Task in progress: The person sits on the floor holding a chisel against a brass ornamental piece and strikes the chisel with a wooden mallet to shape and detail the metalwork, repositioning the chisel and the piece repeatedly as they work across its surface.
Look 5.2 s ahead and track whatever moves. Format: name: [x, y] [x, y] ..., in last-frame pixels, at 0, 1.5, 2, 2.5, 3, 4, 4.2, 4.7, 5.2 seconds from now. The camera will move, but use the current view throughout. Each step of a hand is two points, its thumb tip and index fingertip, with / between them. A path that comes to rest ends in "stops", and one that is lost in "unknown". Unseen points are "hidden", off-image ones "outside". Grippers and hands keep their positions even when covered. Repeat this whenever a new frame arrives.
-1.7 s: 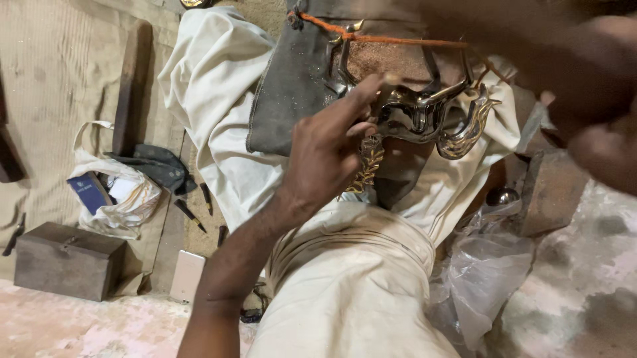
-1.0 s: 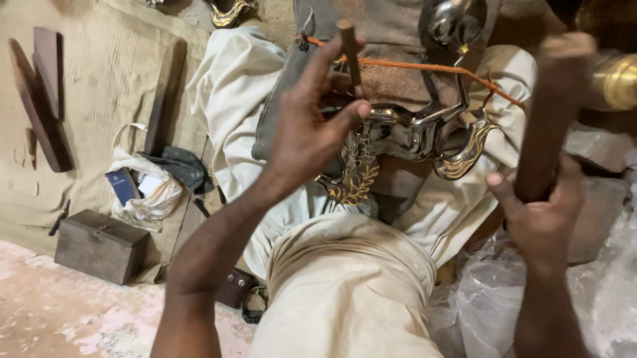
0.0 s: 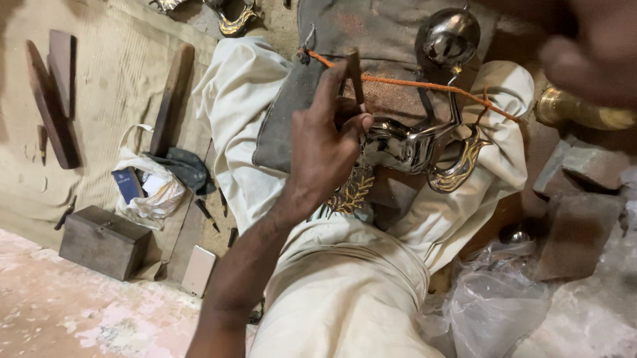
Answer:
small metal chisel: [356, 80] [418, 111] [393, 92] [376, 107] [352, 82] [388, 76] [386, 66] [430, 96] [406, 77]
wooden bar mallet: hidden [563, 95] [537, 67] [425, 59] [431, 29] [481, 32] [489, 72] [550, 107] [553, 52]
left hand: [367, 115]/[350, 64] [389, 121]/[436, 99] [378, 120]/[393, 77] [371, 137]/[372, 92] [367, 110]/[347, 66] [367, 113]/[384, 66] [371, 102]/[394, 54] [389, 110]/[436, 82] [371, 106]/[400, 70]

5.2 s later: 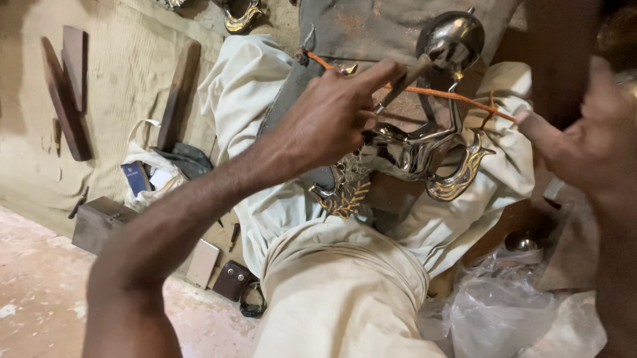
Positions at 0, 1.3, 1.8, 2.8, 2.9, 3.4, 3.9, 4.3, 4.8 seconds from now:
small metal chisel: [402, 84] [324, 77] [343, 75] [402, 104] [395, 101] [340, 77] [304, 93] [306, 94] [278, 89]
wooden bar mallet: [559, 60] outside outside [518, 113] [534, 90] outside outside outside [304, 13]
left hand: [365, 112]/[396, 77] [338, 111]/[316, 67] [342, 116]/[334, 64] [363, 123]/[402, 103] [360, 117]/[395, 92] [337, 116]/[334, 65] [319, 126]/[302, 94] [326, 130]/[305, 101] [307, 111]/[281, 80]
right hand: [527, 117]/[548, 71] [484, 43]/outside [524, 74]/[496, 7] [510, 141]/[549, 117] [512, 136]/[543, 102] [513, 66]/outside [445, 25]/outside [438, 44]/outside [401, 5]/outside

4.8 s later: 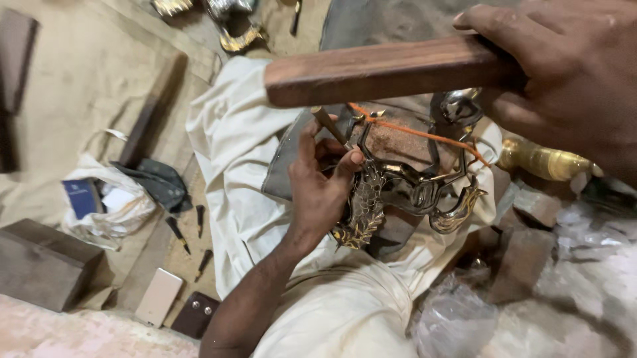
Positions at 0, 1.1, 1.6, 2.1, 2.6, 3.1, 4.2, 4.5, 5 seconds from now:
small metal chisel: [330, 127] [359, 119] [409, 153] [393, 126] [343, 126] [321, 128] [314, 203] [405, 132] [425, 145]
wooden bar mallet: [393, 72] [461, 95] [576, 187] [529, 84] [435, 64] [386, 50] [521, 121] [524, 142] [534, 142]
left hand: [360, 151]/[333, 119] [356, 145]/[363, 96] [380, 159]/[426, 146] [362, 146]/[400, 116] [350, 145]/[341, 109] [344, 154]/[321, 126] [315, 227]/[338, 196] [376, 151]/[413, 120] [392, 153]/[434, 130]
right hand: [485, 82]/[468, 22] [533, 113]/[525, 73] [522, 176]/[555, 166] [516, 164]/[527, 136] [518, 84]/[495, 52] [498, 74]/[461, 15] [503, 187]/[539, 164] [504, 190]/[533, 175] [504, 174]/[521, 160]

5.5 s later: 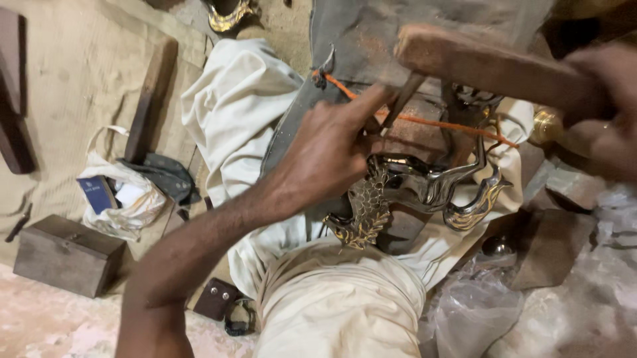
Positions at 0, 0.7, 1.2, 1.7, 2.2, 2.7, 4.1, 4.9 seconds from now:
small metal chisel: [400, 101] [375, 103] [379, 159] [352, 149] [339, 143] [348, 168] [438, 128] [416, 138]
wooden bar mallet: [503, 72] [545, 39] [561, 135] [538, 117] [461, 89] [445, 144] [530, 79] [539, 37]
left hand: [373, 138]/[393, 100] [375, 144]/[379, 92] [348, 171]/[383, 141] [341, 168]/[365, 133] [331, 166]/[328, 154] [342, 172]/[350, 148] [420, 166]/[431, 128] [410, 173]/[407, 142]
right hand: [554, 132]/[558, 90] [553, 116]/[568, 72] [582, 194]/[599, 169] [628, 183]/[618, 148] [580, 125]/[567, 44] [573, 191]/[560, 137] [571, 150]/[587, 93] [595, 146]/[605, 80]

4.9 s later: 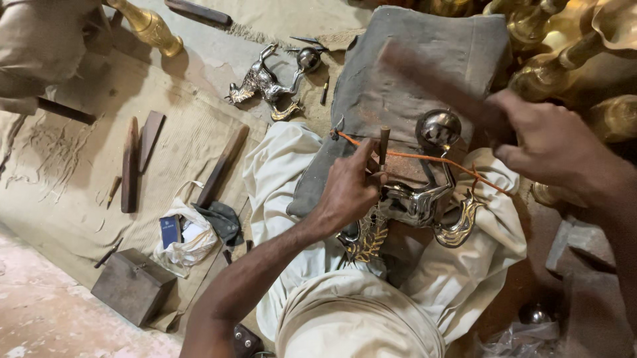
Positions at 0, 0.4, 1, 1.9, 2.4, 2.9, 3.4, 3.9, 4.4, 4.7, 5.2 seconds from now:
small metal chisel: [383, 151] [383, 150] [382, 146] [375, 137] [391, 142] [409, 157] [416, 146] [406, 140] [421, 145] [439, 167] [448, 168]
wooden bar mallet: [446, 92] [447, 112] [435, 123] [411, 109] [422, 118] [482, 147] [513, 131] [482, 138] [533, 127] [500, 178] [567, 171]
left hand: [382, 175]/[378, 154] [383, 176]/[376, 156] [379, 174]/[378, 143] [379, 160]/[370, 126] [388, 165]/[387, 137] [387, 175]/[411, 147] [398, 169]/[419, 135] [399, 165]/[409, 133] [402, 170]/[420, 136] [412, 176]/[446, 153] [415, 175]/[459, 151]
right hand: [503, 151]/[495, 112] [508, 153]/[499, 119] [489, 153]/[485, 114] [475, 129]/[472, 108] [479, 135]/[468, 103] [510, 175]/[511, 148] [507, 168]/[528, 155] [516, 171]/[515, 145] [529, 176]/[523, 146] [516, 207]/[528, 190] [510, 205]/[524, 197]

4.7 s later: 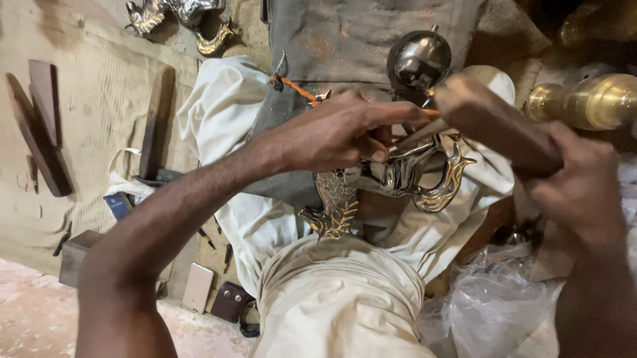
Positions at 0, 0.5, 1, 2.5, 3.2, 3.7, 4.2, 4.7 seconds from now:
small metal chisel: [420, 135] [433, 137] [418, 108] [396, 109] [445, 129] [454, 204] [354, 130] [325, 132]
wooden bar mallet: [498, 124] [587, 111] [517, 87] [479, 48] [578, 92] [488, 204] [515, 201] [502, 174]
metal horse figurine with ball: [380, 171] [380, 171] [380, 171] [380, 171] [380, 171] [380, 171] [371, 167] [356, 174]
left hand: [384, 148]/[431, 113] [387, 147]/[449, 112] [387, 143]/[414, 95] [392, 146]/[388, 110] [397, 159]/[444, 121] [404, 198]/[452, 194] [346, 156]/[363, 110] [320, 144]/[321, 121]
right hand: [515, 163]/[533, 140] [507, 158]/[525, 146] [518, 146]/[539, 120] [556, 94]/[539, 59] [523, 166]/[535, 147] [477, 210]/[496, 205] [431, 231]/[447, 203] [414, 207]/[434, 198]

